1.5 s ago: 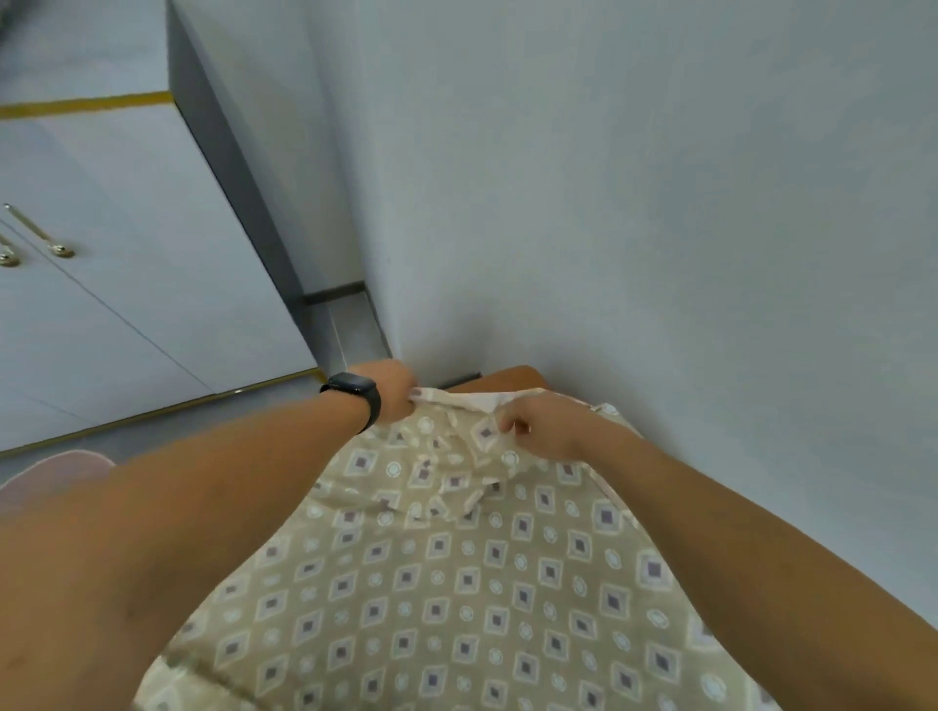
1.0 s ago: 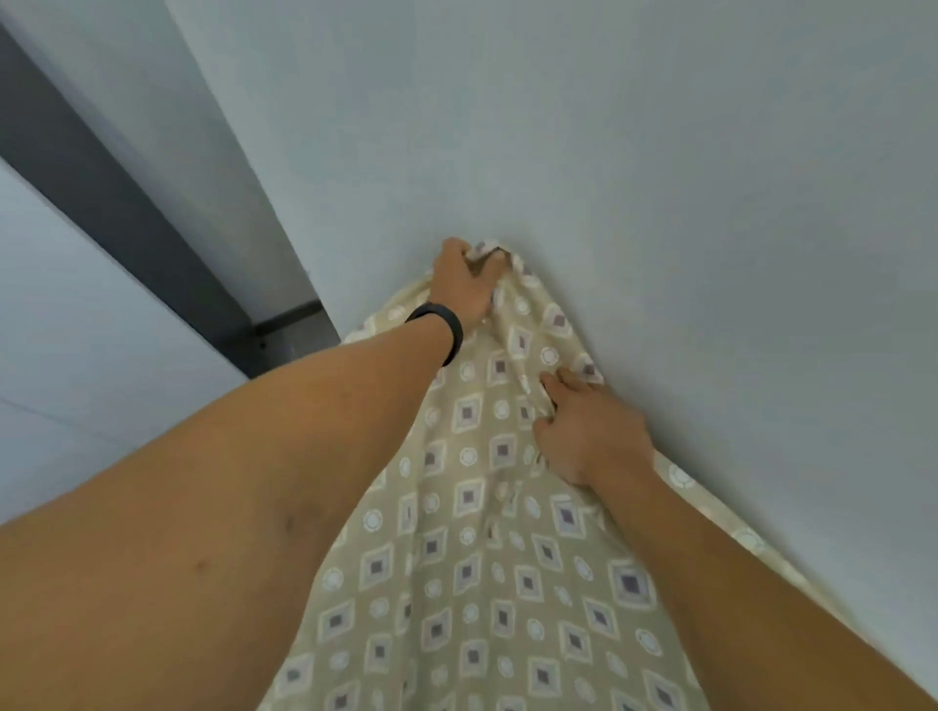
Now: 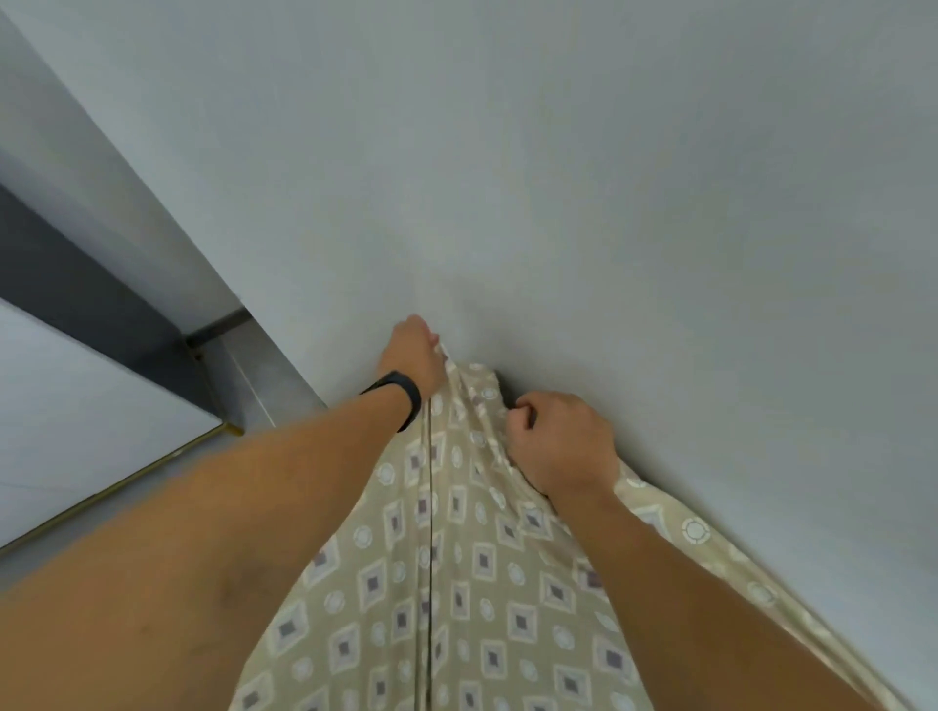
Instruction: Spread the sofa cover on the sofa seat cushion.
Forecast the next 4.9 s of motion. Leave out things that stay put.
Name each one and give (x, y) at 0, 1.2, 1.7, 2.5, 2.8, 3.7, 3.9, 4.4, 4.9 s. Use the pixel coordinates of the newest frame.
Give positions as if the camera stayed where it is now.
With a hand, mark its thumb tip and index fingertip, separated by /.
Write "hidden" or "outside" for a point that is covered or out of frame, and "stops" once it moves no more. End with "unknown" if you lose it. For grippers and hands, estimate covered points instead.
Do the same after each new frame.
beige diamond-patterned sofa cover: (469, 572) outside outside outside hidden outside outside hidden hidden
left hand: (430, 350)/(427, 345) (311, 702)/(328, 647) outside outside unknown
right hand: (524, 408)/(522, 420) (517, 414)/(529, 418) outside unknown

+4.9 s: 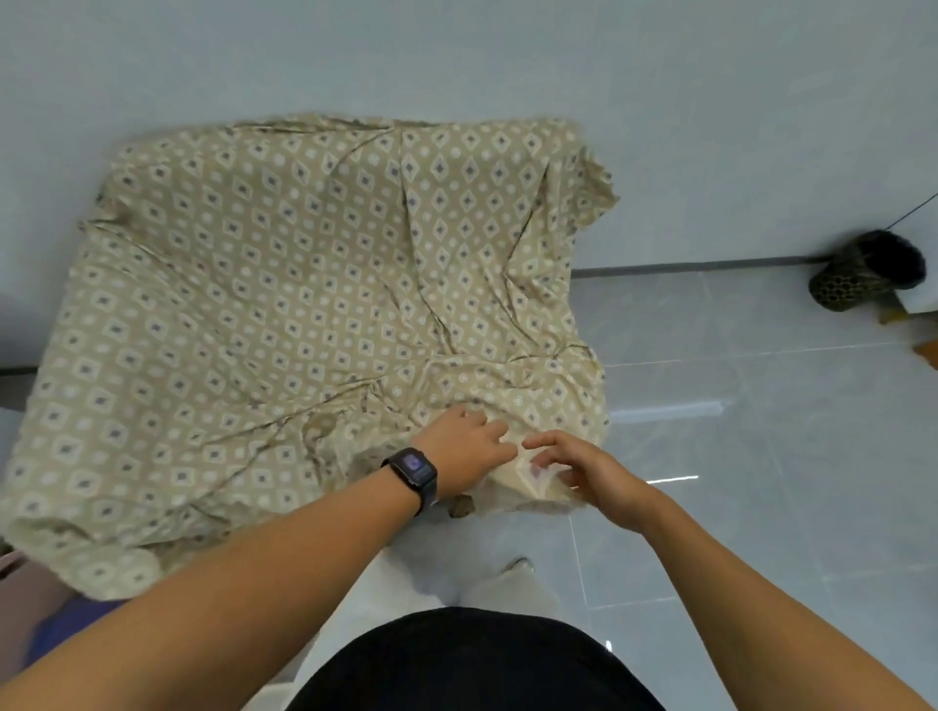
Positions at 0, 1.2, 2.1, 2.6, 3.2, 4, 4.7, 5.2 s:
beige diamond-patterned sofa cover: (330, 330) (336, 323) (462, 318) (448, 327) (470, 317) (359, 343) (180, 351) (194, 305)
left hand: (478, 453)/(498, 449) (533, 435)/(520, 443) (568, 465)/(568, 486) (606, 483)/(571, 424) (633, 453)/(650, 446) (468, 453)/(478, 450) (119, 571)/(111, 587) (126, 502)/(116, 523)
right hand: (544, 451)/(523, 452) (557, 425)/(567, 464) (580, 469)/(600, 491) (633, 476)/(630, 479) (691, 441)/(690, 446) (488, 449)/(482, 438) (146, 506)/(155, 492) (146, 444)/(150, 438)

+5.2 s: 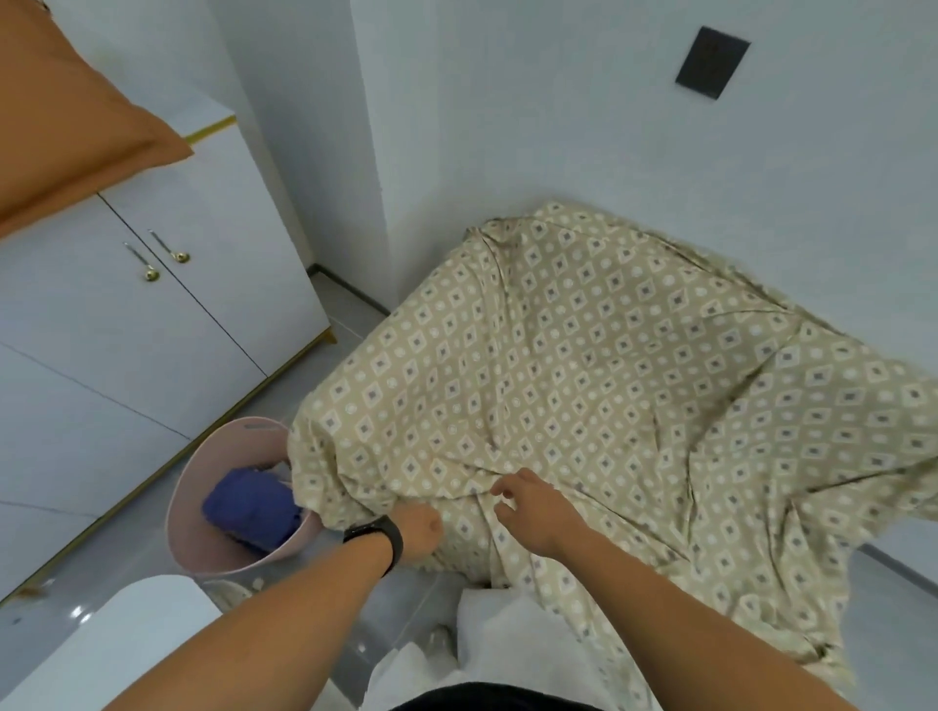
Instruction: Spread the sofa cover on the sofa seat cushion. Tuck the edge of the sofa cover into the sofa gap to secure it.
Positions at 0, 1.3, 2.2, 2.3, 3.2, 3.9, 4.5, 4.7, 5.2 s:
beige diamond-patterned sofa cover: (601, 410) (497, 407) (507, 414) (510, 416) (528, 459) (552, 480) (594, 503) stops
left hand: (435, 519)/(425, 538) (390, 461)/(384, 466) (420, 498)/(443, 492) (427, 506)/(440, 504) (503, 535)/(512, 522) (516, 590)/(536, 575) (534, 604)/(536, 606) (540, 600)/(541, 599) (585, 643)/(604, 626)
right hand: (497, 502)/(492, 489) (436, 506)/(429, 502) (475, 523)/(489, 507) (486, 531)/(494, 514) (523, 542)/(532, 525) (585, 632)/(591, 611) (598, 643)/(599, 639) (600, 648)/(599, 655) (689, 701)/(693, 701)

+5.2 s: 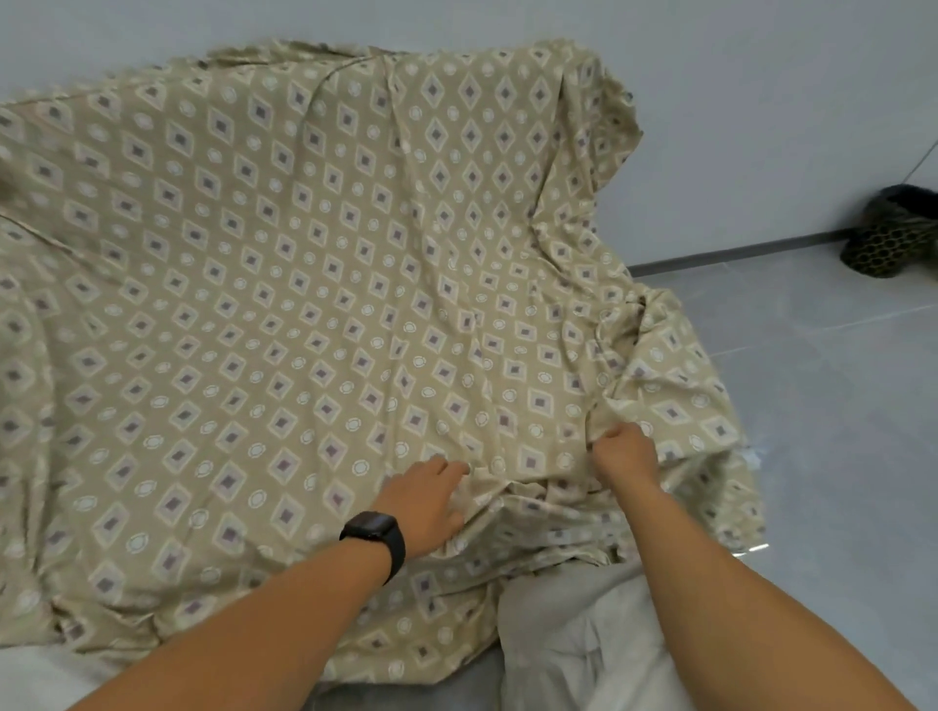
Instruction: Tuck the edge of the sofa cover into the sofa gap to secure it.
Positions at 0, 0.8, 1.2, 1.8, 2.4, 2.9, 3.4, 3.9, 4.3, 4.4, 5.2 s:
beige diamond-patterned sofa cover: (337, 344) (410, 332) (427, 321) (462, 326) (470, 319) (468, 320) (417, 328) (373, 337) (364, 339) stops
left hand: (464, 505)/(470, 466) (542, 506)/(533, 508) (528, 490)/(541, 430) (531, 489)/(555, 420) (527, 490)/(553, 420) (527, 491)/(553, 421) (501, 471)/(511, 431) (442, 506)/(439, 437) (423, 516)/(441, 440) (439, 523)/(442, 443) (450, 524)/(446, 441)
right hand: (603, 441)/(608, 439) (722, 520)/(753, 529) (719, 434)/(732, 434) (777, 472)/(781, 484) (726, 425)/(712, 434) (705, 422)/(694, 440) (585, 399)/(595, 384) (584, 438)/(589, 413) (579, 436)/(582, 417) (578, 434)/(586, 411) (610, 440)/(627, 425)

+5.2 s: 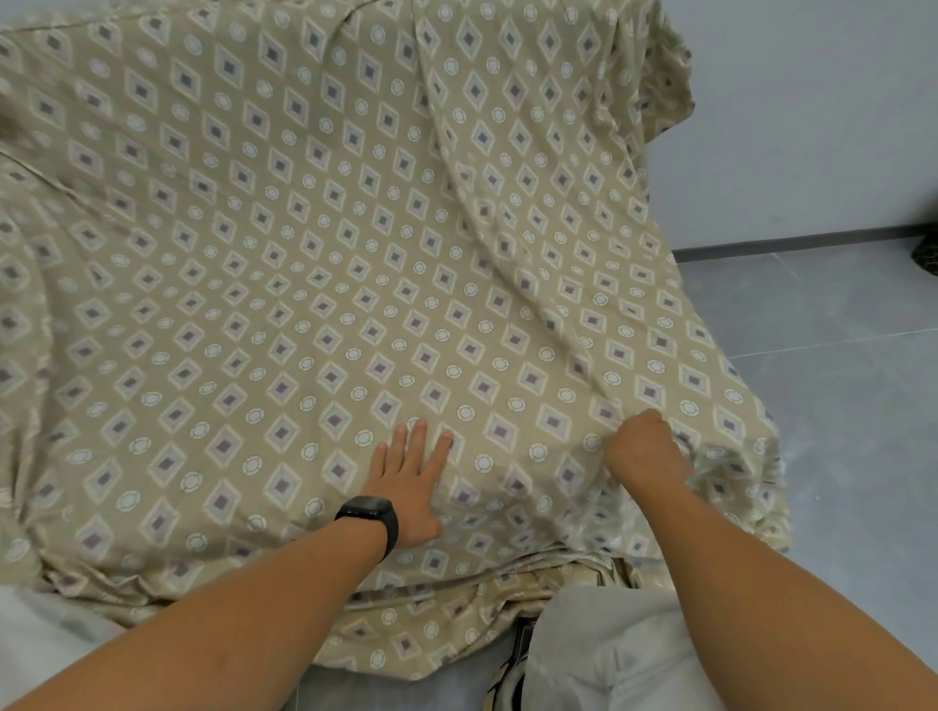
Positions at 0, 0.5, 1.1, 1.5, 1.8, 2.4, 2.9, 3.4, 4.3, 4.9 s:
beige diamond-patterned sofa cover: (366, 315) (384, 303) (409, 299) (441, 294) (474, 300) (461, 293) (405, 279) (325, 263) (311, 235) (321, 242)
left hand: (441, 518)/(444, 430) (463, 501)/(484, 410) (505, 498)/(511, 392) (571, 481)/(549, 373) (583, 483)/(561, 369) (582, 483)/(561, 370) (378, 353)/(375, 324) (257, 271)/(231, 269) (271, 247)/(269, 246) (280, 240)/(274, 247)
right hand: (627, 445)/(648, 430) (674, 410)/(692, 411) (745, 406)/(751, 410) (752, 406)/(763, 412) (762, 400)/(765, 409) (692, 371)/(698, 360) (469, 351)/(483, 320) (386, 267)/(397, 255) (364, 236)/(378, 228) (375, 230)/(386, 247)

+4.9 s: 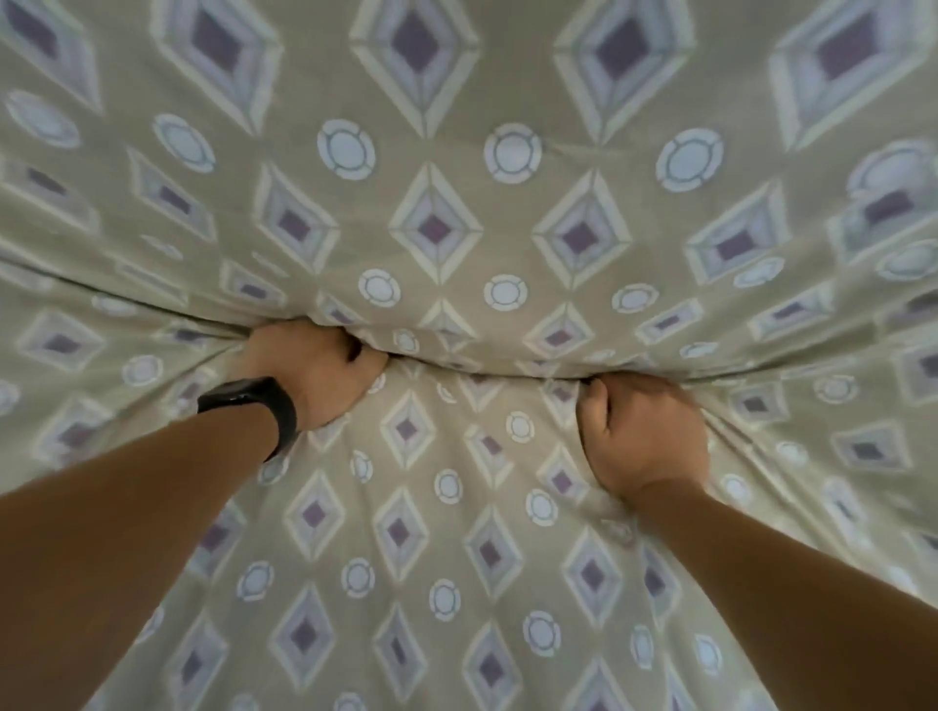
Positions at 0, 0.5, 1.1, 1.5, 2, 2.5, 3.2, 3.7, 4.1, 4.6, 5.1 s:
beige diamond-patterned sofa cover: (469, 359) (532, 259) (823, 327) (885, 351) (867, 373) (870, 383) (874, 367) (869, 374) (791, 388) (361, 349) (243, 304)
left hand: (384, 334)/(365, 315) (368, 364)/(338, 377) outside/(909, 419) (878, 470)/(859, 414) (886, 468)/(842, 409) (862, 460)/(840, 422) (894, 413)/(844, 436) outside (901, 497)/(903, 442) (248, 477)/(260, 399) (146, 311)/(134, 332)
right hand: (602, 388)/(607, 421) (600, 386)/(597, 407) outside outside outside outside outside outside outside (330, 475)/(341, 395) (197, 356)/(238, 324)

